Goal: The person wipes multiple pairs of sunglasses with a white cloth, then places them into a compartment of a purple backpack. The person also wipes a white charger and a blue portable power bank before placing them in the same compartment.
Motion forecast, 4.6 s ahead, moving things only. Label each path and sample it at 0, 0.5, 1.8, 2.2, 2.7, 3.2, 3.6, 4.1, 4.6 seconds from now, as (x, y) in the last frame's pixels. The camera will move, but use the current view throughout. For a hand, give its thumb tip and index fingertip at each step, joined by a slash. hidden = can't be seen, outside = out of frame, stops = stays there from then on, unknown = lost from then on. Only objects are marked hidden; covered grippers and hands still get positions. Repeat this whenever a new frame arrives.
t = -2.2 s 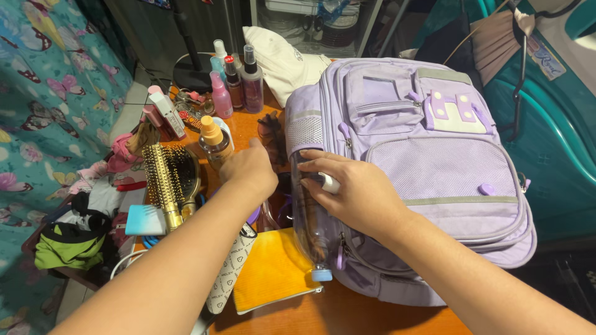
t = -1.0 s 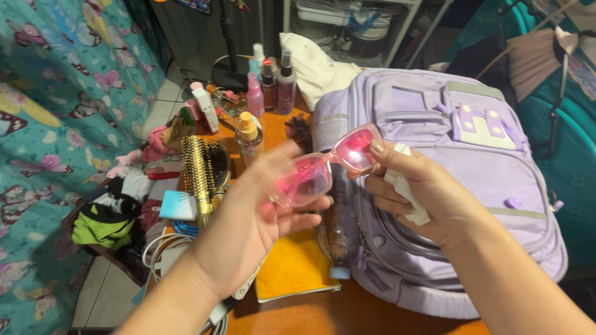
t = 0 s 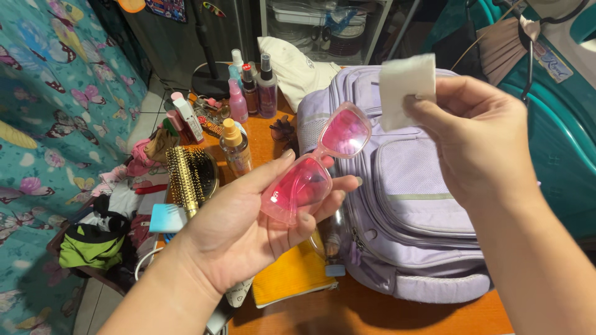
pink translucent sunglasses: (319, 156) (322, 162) (310, 170) (304, 169) (309, 146) (330, 116) (333, 114) (329, 118) (349, 122)
white wiping cloth: (407, 90) (356, 118) (334, 134) (334, 135) (411, 141) (320, 164) (312, 158) (334, 146) (346, 122)
left hand: (285, 153)/(328, 157) (294, 149)/(335, 162) (300, 142)/(335, 157) (290, 146)/(323, 166) (284, 135)/(315, 143) (306, 127)/(331, 131) (304, 121)/(333, 127) (305, 120)/(341, 122) (326, 113)/(360, 109)
right hand: (412, 105)/(418, 87) (385, 133)/(354, 119) (385, 159)/(350, 145) (377, 154)/(341, 136) (431, 150)/(421, 134) (364, 202)/(321, 176) (358, 197)/(318, 175) (379, 180)/(330, 152) (390, 166)/(344, 132)

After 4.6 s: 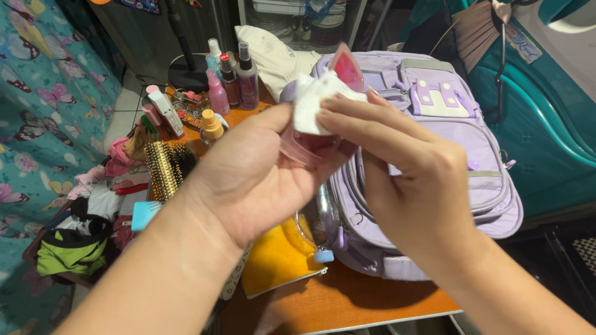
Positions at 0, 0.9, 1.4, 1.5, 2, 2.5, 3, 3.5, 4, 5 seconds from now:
pink translucent sunglasses: (326, 104) (293, 132) (306, 92) (314, 92) (298, 136) (276, 139) (297, 146) (305, 122) (307, 118) (299, 114)
white wiping cloth: (321, 102) (364, 129) (348, 143) (346, 145) (374, 155) (391, 136) (361, 62) (293, 154) (293, 156) (287, 153)
left hand: (303, 96)/(337, 91) (303, 128)/(310, 129) (333, 153)/(325, 104) (337, 154)/(332, 96) (291, 120)/(307, 144) (297, 154)/(293, 143) (276, 141)/(304, 137) (280, 128)/(304, 129) (288, 117)/(312, 118) (272, 121)/(297, 117)
right hand: (367, 145)/(320, 112) (388, 135)/(376, 120) (357, 151)/(339, 139) (355, 150)/(338, 132) (386, 143)/(379, 137) (394, 130)/(386, 117) (372, 71)/(361, 57) (344, 179)/(294, 150) (344, 183)/(300, 153) (332, 182)/(285, 149)

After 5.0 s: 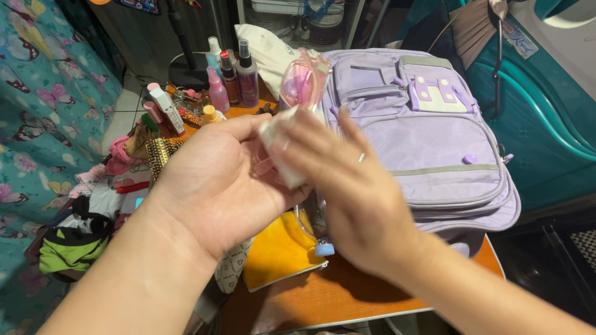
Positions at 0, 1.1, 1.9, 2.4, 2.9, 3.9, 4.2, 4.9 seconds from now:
pink translucent sunglasses: (298, 107) (317, 148) (312, 180) (295, 170) (297, 160) (298, 157) (302, 149) (298, 133)
white wiping cloth: (287, 144) (332, 83) (351, 126) (309, 147) (337, 130) (331, 98) (346, 104) (340, 113)
left hand: (271, 114)/(296, 110) (296, 128)/(318, 134) (298, 145)/(338, 192) (290, 142)/(317, 149) (293, 142)/(313, 157) (298, 129)/(316, 149) (291, 136)/(316, 149) (297, 110)/(327, 121)
right hand: (331, 174)/(285, 140) (388, 121)/(352, 93) (358, 128)/(344, 121) (354, 178)/(310, 142) (363, 159)/(322, 130) (364, 136)/(323, 104) (370, 125)/(325, 97) (374, 144)/(330, 114)

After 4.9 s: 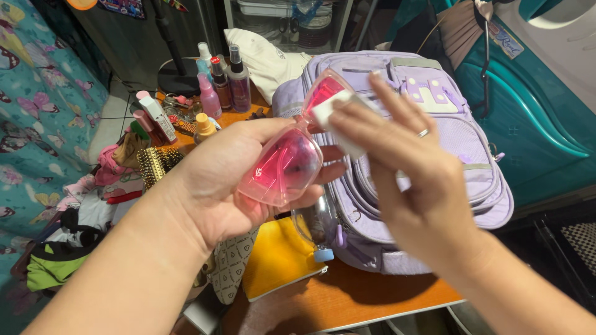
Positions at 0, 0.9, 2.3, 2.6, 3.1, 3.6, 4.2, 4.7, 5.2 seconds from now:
pink translucent sunglasses: (298, 140) (446, 188) (594, 196) (515, 210) (477, 181) (442, 152) (432, 157) (427, 165) (427, 165)
white wiping cloth: (341, 119) (588, 223) outside (589, 288) (522, 239) (490, 198) (477, 200) (507, 206) (571, 186)
purple backpack's front pocket flap: (424, 156) (424, 156) (471, 136) (428, 79) (407, 78) (408, 71) (405, 74) (410, 72) (439, 89)
left hand: (296, 116)/(327, 127) (442, 171)/(456, 196) (445, 150)/(447, 130) (417, 42)/(411, 33) (379, 32)/(371, 33) (383, 24)/(377, 22) (382, 23)/(373, 23) (375, 21)/(372, 21) (381, 99)/(371, 91)
right hand: (374, 149)/(331, 121) (583, 170)/(532, 162) outside (585, 244)/(558, 245) (520, 203)/(502, 207) (474, 172)/(460, 167) (459, 178)/(455, 181) (497, 175)/(488, 182) (581, 146)/(571, 148)

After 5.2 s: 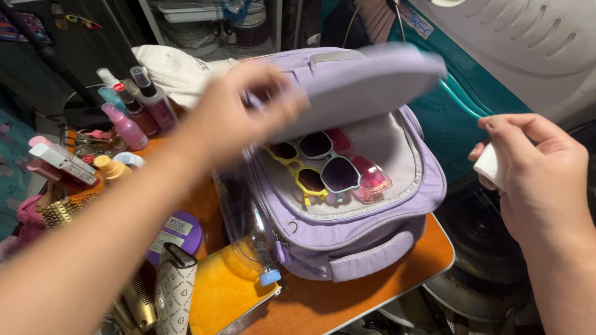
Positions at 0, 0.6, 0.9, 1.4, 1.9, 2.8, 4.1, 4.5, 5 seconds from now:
white wiping cloth: (490, 165) (370, 176) (286, 170) (252, 194) (275, 191) (286, 185) (236, 148) (150, 203) (160, 209)
blue-purple metal-framed sunglasses: (190, 152) (190, 152) (190, 152) (192, 148) (193, 143) (174, 115) (176, 235) (173, 241) (187, 227)
purple backpack's front pocket flap: (349, 88) (350, 165) stops
left hand: (292, 110)/(284, 100) (258, 208)/(267, 194) (186, 213)/(193, 199) (195, 152)/(182, 126) (200, 161)/(171, 135) (191, 132)/(166, 116) (163, 208)/(188, 212) (173, 200)/(196, 195) (183, 197)/(205, 195)
right hand: (491, 124)/(484, 127) (358, 136)/(354, 140) (264, 133)/(265, 139) (222, 159)/(223, 166) (247, 164)/(251, 171) (262, 151)/(258, 162) (241, 148)/(242, 133) (219, 219)/(155, 204) (230, 210)/(159, 209)

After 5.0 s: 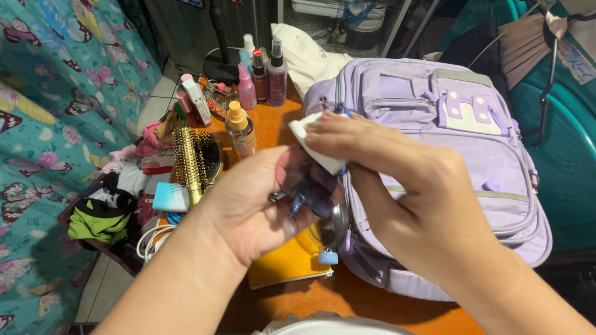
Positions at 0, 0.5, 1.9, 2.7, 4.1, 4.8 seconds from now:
white wiping cloth: (317, 141) (318, 132) (350, 105) (341, 115) (339, 118) (349, 114)
blue-purple metal-framed sunglasses: (315, 169) (320, 177) (334, 163) (305, 147) (328, 172) (325, 159)
left hand: (308, 147)/(329, 151) (316, 146)/(338, 154) (316, 139)/(334, 147) (294, 125)/(318, 125) (320, 144)/(343, 151) (308, 137)/(328, 143)
right hand: (367, 163)/(322, 139) (370, 157)/(325, 133) (388, 124)/(350, 99) (386, 144)/(336, 116) (371, 172)/(346, 126) (386, 130)/(341, 99)

